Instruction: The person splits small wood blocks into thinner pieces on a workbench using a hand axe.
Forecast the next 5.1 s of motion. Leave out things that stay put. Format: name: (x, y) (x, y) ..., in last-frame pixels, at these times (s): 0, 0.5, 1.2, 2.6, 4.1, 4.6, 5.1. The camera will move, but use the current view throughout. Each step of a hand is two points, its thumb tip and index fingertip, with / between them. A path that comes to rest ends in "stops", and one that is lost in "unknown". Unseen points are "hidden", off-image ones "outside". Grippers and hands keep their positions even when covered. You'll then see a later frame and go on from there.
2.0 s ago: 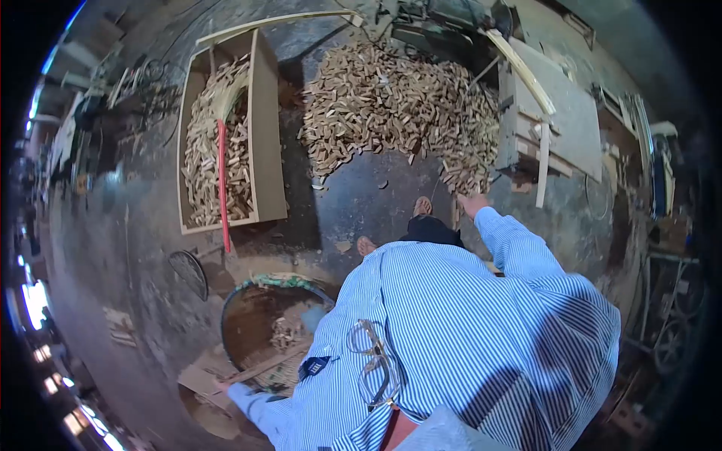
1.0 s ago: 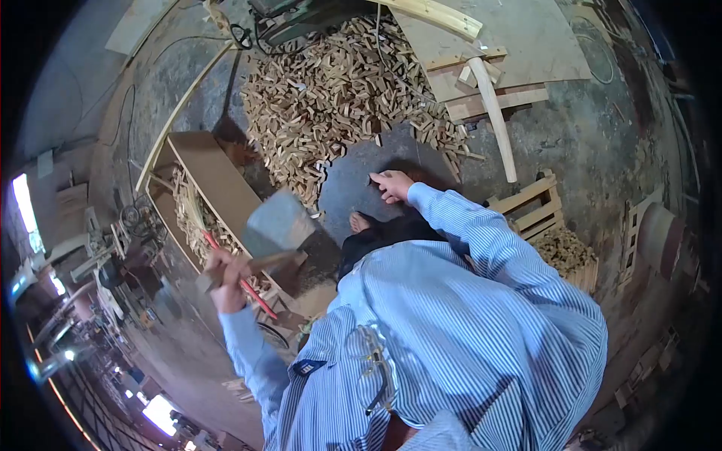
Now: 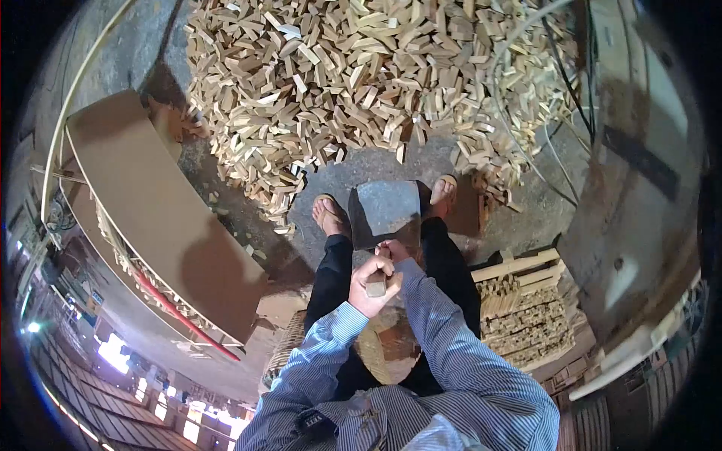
metal shovel with wooden handle: (385, 239) (394, 147) (403, 226) outside outside outside outside
scoopful of small wood offcuts: hidden hidden (395, 152) outside hidden hidden hidden
left hand: (399, 276)/(388, 276) (419, 219)/(411, 210) (424, 343)/(430, 338) outside outside outside outside
right hand: (376, 241)/(378, 244) (383, 129)/(385, 135) (387, 211)/(391, 216) (292, 433)/(293, 431) (448, 408)/(469, 391) (453, 387)/(466, 363) (444, 413)/(435, 388)

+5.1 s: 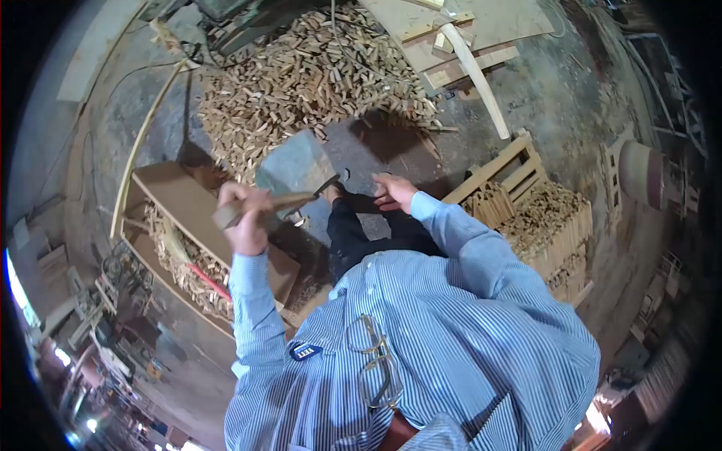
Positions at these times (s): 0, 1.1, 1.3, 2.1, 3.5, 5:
metal shovel with wooden handle: (302, 196) (437, 146) (437, 139) (348, 123) (347, 131) (432, 156)
thin wooden strip: (430, 147) (430, 147) (430, 147) (430, 147) (565, 168) hidden
left hand: (260, 201)/(248, 199) (448, 135)/(442, 135) (452, 134)/(446, 135) (323, 137)/(319, 145) (337, 144)/(332, 142) (449, 153)/(442, 154)
right hand: (375, 175)/(376, 182) (451, 154)/(450, 158) (450, 151)/(448, 151) (432, 124)/(434, 122) (549, 146)/(559, 148) (448, 165)/(443, 169)

